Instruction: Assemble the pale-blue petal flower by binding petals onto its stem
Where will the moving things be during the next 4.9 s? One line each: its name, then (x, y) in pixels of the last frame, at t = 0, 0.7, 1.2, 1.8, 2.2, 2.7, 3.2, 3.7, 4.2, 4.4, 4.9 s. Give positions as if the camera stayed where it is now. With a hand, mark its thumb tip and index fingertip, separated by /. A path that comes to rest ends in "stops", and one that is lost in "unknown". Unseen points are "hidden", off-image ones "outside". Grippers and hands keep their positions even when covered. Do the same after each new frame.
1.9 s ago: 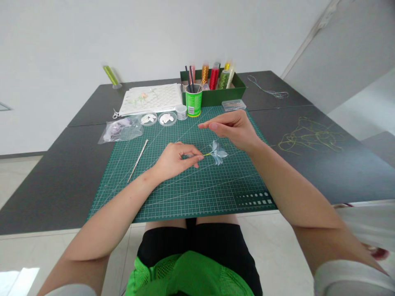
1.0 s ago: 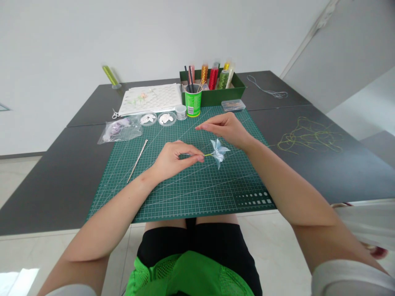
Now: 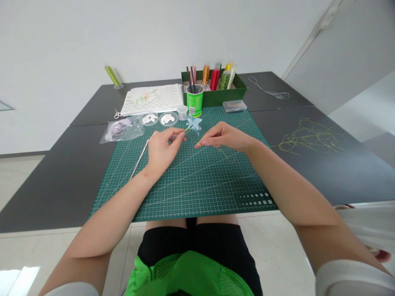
pale-blue petal flower with green stem: (193, 124) (183, 114) (184, 115) (170, 112) (187, 119) (200, 148) (198, 176) (207, 199) (208, 199) (198, 182) (201, 181)
thin green binding thread: (192, 142) hidden hidden (183, 154) (185, 163) (188, 180) (193, 208) (191, 198) (188, 190) (187, 198) (197, 208)
left hand: (184, 133)/(186, 133) (177, 125)/(178, 126) (178, 126)/(179, 126) (164, 121)/(166, 122) (178, 130)/(181, 128) (186, 163)/(190, 159) (180, 189)/(186, 190) (186, 205)/(190, 208) (180, 211)/(183, 214) (176, 197)/(179, 200) (178, 194)/(181, 192)
right hand: (201, 144)/(196, 148) (214, 117)/(213, 102) (187, 140)/(179, 138) (233, 193)/(230, 197) (295, 177)/(324, 153) (190, 183)/(189, 157) (207, 227)/(201, 225) (196, 189)/(194, 186) (185, 187)/(190, 190) (195, 208)/(193, 209) (213, 227)/(208, 228)

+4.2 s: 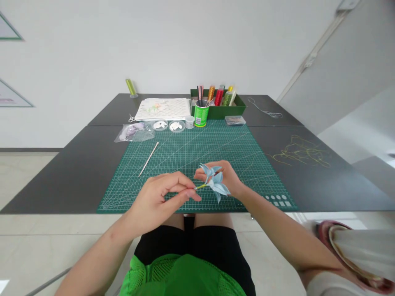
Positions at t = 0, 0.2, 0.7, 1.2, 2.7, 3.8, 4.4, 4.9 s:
pale-blue petal flower with green stem: (214, 183) (206, 170) (207, 172) (215, 187) (207, 161) (192, 148) (203, 174) (202, 169)
thin green binding thread: (196, 181) (195, 187) (204, 190) (202, 170) (199, 151) (187, 160) (194, 161) (193, 163)
left hand: (192, 191)/(193, 194) (189, 180)/(190, 184) (189, 180)/(191, 180) (193, 192)/(199, 191) (186, 164)/(193, 164) (177, 155)/(180, 154) (189, 172)/(192, 173) (186, 171)/(189, 171)
right hand: (194, 177)/(197, 182) (201, 194)/(199, 197) (217, 204)/(213, 203) (202, 159)/(201, 162) (202, 144)/(201, 147) (193, 169)/(191, 167) (197, 158)/(197, 158) (195, 156)/(194, 159)

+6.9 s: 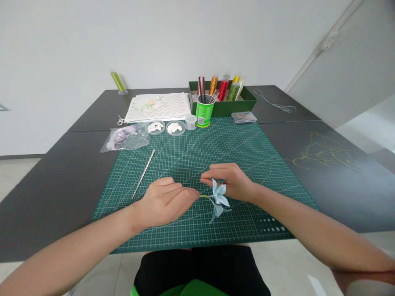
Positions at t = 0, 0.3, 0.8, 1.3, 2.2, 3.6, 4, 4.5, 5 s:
pale-blue petal flower with green stem: (217, 198) (202, 169) (205, 175) (212, 196) (205, 179) (220, 211) (203, 174) (202, 170) (217, 208)
thin green binding thread: (201, 187) (195, 185) (199, 187) (206, 185) hidden (202, 186) (194, 180) (198, 185) (205, 187)
left hand: (193, 197)/(195, 197) (185, 178)/(184, 180) (188, 181)/(187, 182) (194, 195)/(197, 194) (184, 187)/(185, 189) (200, 208)/(197, 211) (186, 180)/(181, 184) (186, 176)/(185, 178) (198, 203)/(195, 208)
right hand: (203, 180)/(203, 184) (203, 192)/(205, 195) (209, 196)/(207, 195) (213, 185)/(210, 185) (201, 182)/(202, 187) (203, 176)/(202, 178) (203, 185)/(202, 189) (208, 198)/(207, 196) (210, 181)/(209, 180)

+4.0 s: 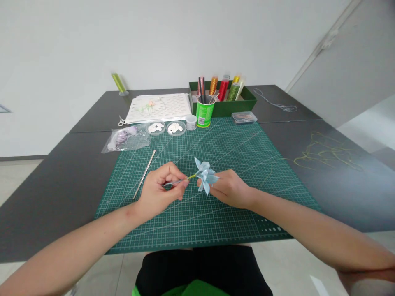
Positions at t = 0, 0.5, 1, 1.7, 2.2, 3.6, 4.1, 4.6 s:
pale-blue petal flower with green stem: (204, 174) (203, 170) (218, 209) (204, 175) (204, 175) (201, 166) (199, 165) (216, 204)
thin green binding thread: (195, 181) (199, 185) (206, 187) (195, 184) (199, 189) (193, 182) (198, 181) (206, 185)
left hand: (187, 181)/(183, 185) (187, 176)/(186, 179) (199, 203)/(197, 208) (187, 180)/(184, 184) (187, 180)/(187, 183) (185, 174)/(183, 177) (185, 172)/(183, 174) (196, 199)/(196, 204)
right hand: (204, 186)/(203, 189) (209, 198)/(208, 196) (211, 181)/(210, 180) (200, 187)/(204, 194) (209, 201)/(205, 199) (202, 191)/(202, 196) (209, 193)/(205, 191) (214, 181)/(212, 180)

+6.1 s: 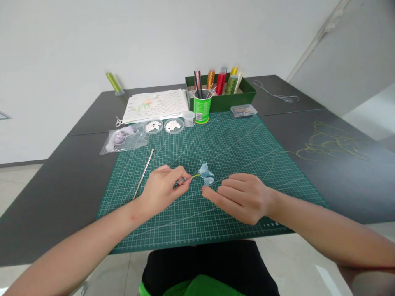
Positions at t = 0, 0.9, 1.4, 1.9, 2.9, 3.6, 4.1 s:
pale-blue petal flower with green stem: (205, 174) (220, 206) (197, 163) (201, 170) (215, 192) (199, 164) (215, 200)
thin green binding thread: (199, 185) (201, 186) (191, 183) (197, 181) (197, 183) (195, 182) (204, 183)
left hand: (189, 178)/(188, 182) (196, 204)/(195, 209) (180, 172)/(179, 176) (184, 173)/(184, 177) (192, 194)/(191, 199) (184, 171)/(182, 174) (197, 198)/(196, 201)
right hand: (209, 199)/(206, 196) (205, 178)/(204, 180) (204, 195)/(198, 195) (211, 195)/(205, 191) (205, 180)/(203, 183) (208, 195)/(202, 192) (215, 182)/(208, 179)

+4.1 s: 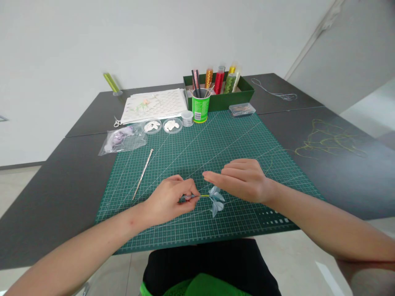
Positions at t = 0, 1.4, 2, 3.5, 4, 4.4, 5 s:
pale-blue petal flower with green stem: (215, 199) (201, 167) (217, 205) (204, 173) (219, 207) (219, 201) (199, 164)
thin green binding thread: (202, 182) (194, 185) (202, 186) (197, 183) (203, 184) (200, 185) (192, 183)
left hand: (196, 197)/(195, 200) (184, 174)/(182, 177) (198, 202)/(197, 206) (187, 177)/(187, 180) (198, 202)/(196, 208) (196, 200)/(194, 206) (182, 172)/(180, 175)
right hand: (213, 181)/(207, 178) (205, 200)/(201, 196) (208, 181)/(208, 180) (208, 194)/(203, 191) (207, 178)/(205, 176) (203, 178)/(202, 182) (203, 195)/(199, 194)

